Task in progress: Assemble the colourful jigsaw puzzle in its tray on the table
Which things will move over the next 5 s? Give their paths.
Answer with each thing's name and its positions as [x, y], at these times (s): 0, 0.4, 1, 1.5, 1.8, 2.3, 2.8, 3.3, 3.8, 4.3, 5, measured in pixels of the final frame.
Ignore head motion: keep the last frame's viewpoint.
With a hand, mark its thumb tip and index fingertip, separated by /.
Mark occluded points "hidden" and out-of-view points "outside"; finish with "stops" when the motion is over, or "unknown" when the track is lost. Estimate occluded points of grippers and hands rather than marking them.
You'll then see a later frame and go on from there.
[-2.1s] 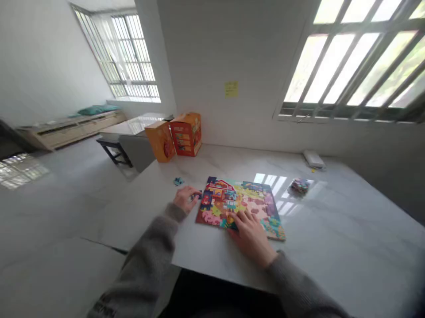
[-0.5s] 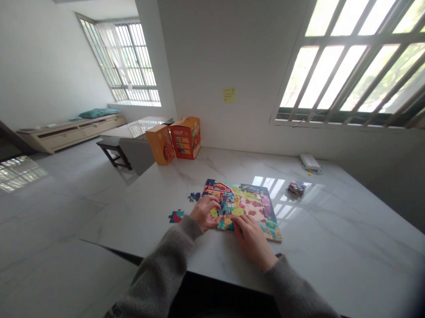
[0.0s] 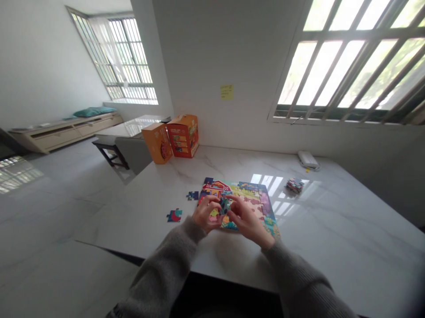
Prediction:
teal leaf-pattern jigsaw piece: [225, 206] [226, 207] [225, 210] [211, 217] [199, 215] stops
left hand: [222, 215]/[221, 210] [210, 201]/[213, 198] [193, 197]/[195, 196] [185, 210]/[187, 208] [197, 226]/[198, 213] [196, 223]/[197, 217] [197, 222]/[199, 215] [196, 223]/[199, 215] [196, 222]/[200, 214] [196, 222]/[200, 215] [193, 219]/[195, 216]
right hand: [229, 211]/[226, 199] [232, 211]/[231, 201] [230, 212]/[233, 208] [218, 215]/[217, 212] [206, 213]/[205, 210] [208, 214]/[204, 212] [206, 216]/[201, 211] [210, 216]/[207, 215] [209, 220]/[203, 217] [206, 207]/[196, 206] [201, 208]/[200, 210]

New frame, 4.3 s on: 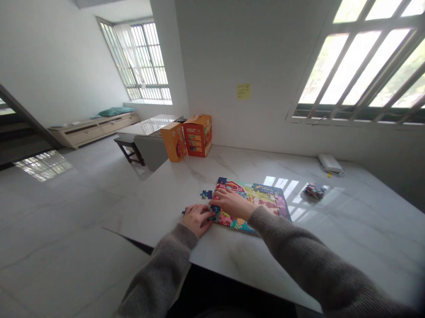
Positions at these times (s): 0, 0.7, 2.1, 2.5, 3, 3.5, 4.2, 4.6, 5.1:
navy and red jigsaw piece: hidden hidden hidden hidden hidden hidden [219, 197] [223, 187] [219, 191]
right hand: [221, 207]/[211, 205] [216, 208]/[214, 209] [218, 206]/[214, 207] [216, 206]/[214, 206] [217, 206]/[215, 206] [221, 207]/[214, 205] [222, 203]/[215, 200] [226, 185]/[221, 183] [223, 195]/[218, 193]

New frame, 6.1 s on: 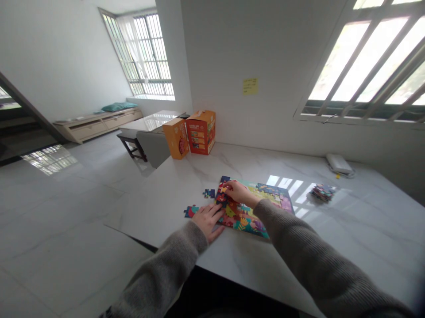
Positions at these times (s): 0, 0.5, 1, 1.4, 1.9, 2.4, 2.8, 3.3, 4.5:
left hand: [223, 228]/[225, 212] [222, 228]/[225, 212] [222, 228]/[225, 212] [222, 229]/[225, 211] [215, 198]/[219, 195] [219, 182]/[224, 182] [218, 182]/[224, 182] [217, 186]/[224, 182] [217, 201]/[219, 192]
right hand: [227, 192]/[223, 190] [227, 192]/[222, 192] [221, 191]/[219, 192] [227, 179]/[224, 178] [231, 185]/[227, 183] [229, 192]/[223, 187] [226, 191]/[222, 187] [228, 191]/[224, 187] [230, 191]/[224, 187]

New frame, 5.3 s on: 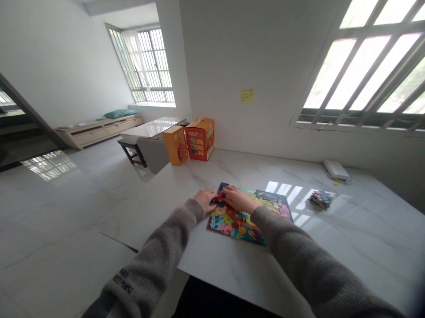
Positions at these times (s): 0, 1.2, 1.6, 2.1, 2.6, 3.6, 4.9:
navy jigsaw piece with green tabs: [209, 200] [209, 200] [209, 200] [209, 200] [208, 199] [212, 193] [219, 211]
left hand: [216, 206]/[218, 200] [216, 206]/[218, 199] [215, 205]/[218, 200] [200, 198]/[203, 192] [205, 203]/[204, 196] [209, 195]/[203, 188] [209, 223]/[212, 220]
right hand: [224, 199]/[221, 196] [225, 203]/[221, 198] [224, 203]/[221, 198] [231, 203]/[226, 198] [239, 216]/[233, 208] [229, 207]/[225, 202] [227, 208]/[221, 206]

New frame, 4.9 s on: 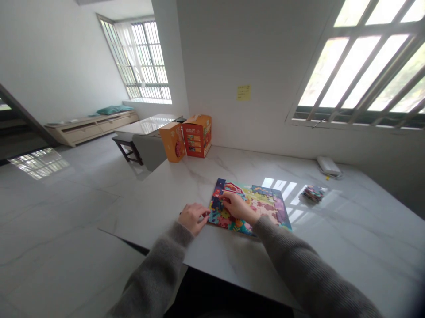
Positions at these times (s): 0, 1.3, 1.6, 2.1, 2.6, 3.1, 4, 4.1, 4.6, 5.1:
navy jigsaw piece with green tabs: [217, 203] [218, 201] [236, 199] [237, 205] [223, 216] [217, 215] [222, 215] [222, 214] [246, 187] [248, 186]
left hand: [207, 216]/[210, 214] [209, 223]/[208, 221] [210, 223]/[209, 218] [213, 224]/[213, 212] [211, 218]/[213, 205] [213, 212]/[214, 209] [219, 223]/[219, 205] [219, 222]/[219, 204] [213, 218]/[218, 214] [222, 217]/[228, 214]
right hand: [225, 202]/[219, 200] [225, 198]/[221, 199] [242, 197]/[239, 197] [244, 204]/[240, 203] [232, 214]/[226, 210] [228, 220]/[225, 215] [229, 223]/[227, 208] [230, 222]/[228, 208] [251, 192]/[251, 187] [253, 191]/[252, 189]

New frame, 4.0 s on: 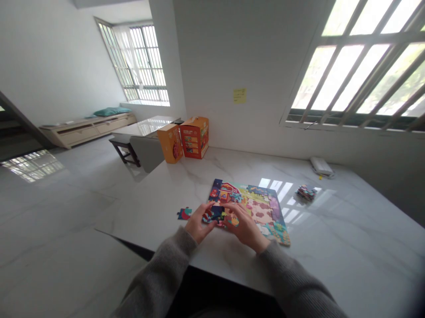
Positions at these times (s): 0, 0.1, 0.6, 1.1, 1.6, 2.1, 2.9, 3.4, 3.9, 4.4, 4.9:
teal leaf-pattern jigsaw piece: [207, 217] [207, 217] [207, 217] [214, 216] hidden hidden [216, 214] stops
navy jigsaw piece with green tabs: [218, 213] [218, 213] [242, 186] [243, 186] [247, 187] [248, 187] [248, 186] [248, 187] [240, 186] stops
left hand: [215, 221]/[215, 203] [215, 220]/[215, 202] [210, 216]/[215, 212] [218, 215]/[223, 213] [244, 189]/[247, 186] [247, 190]/[247, 186] [240, 189]/[242, 185] [243, 190]/[243, 187] [221, 179]/[222, 178] [180, 218]/[186, 207] [187, 209]/[192, 204]
right hand: [224, 221]/[222, 207] [225, 220]/[223, 207] [247, 191]/[246, 186] [249, 190]/[247, 188] [254, 192]/[250, 192] stops

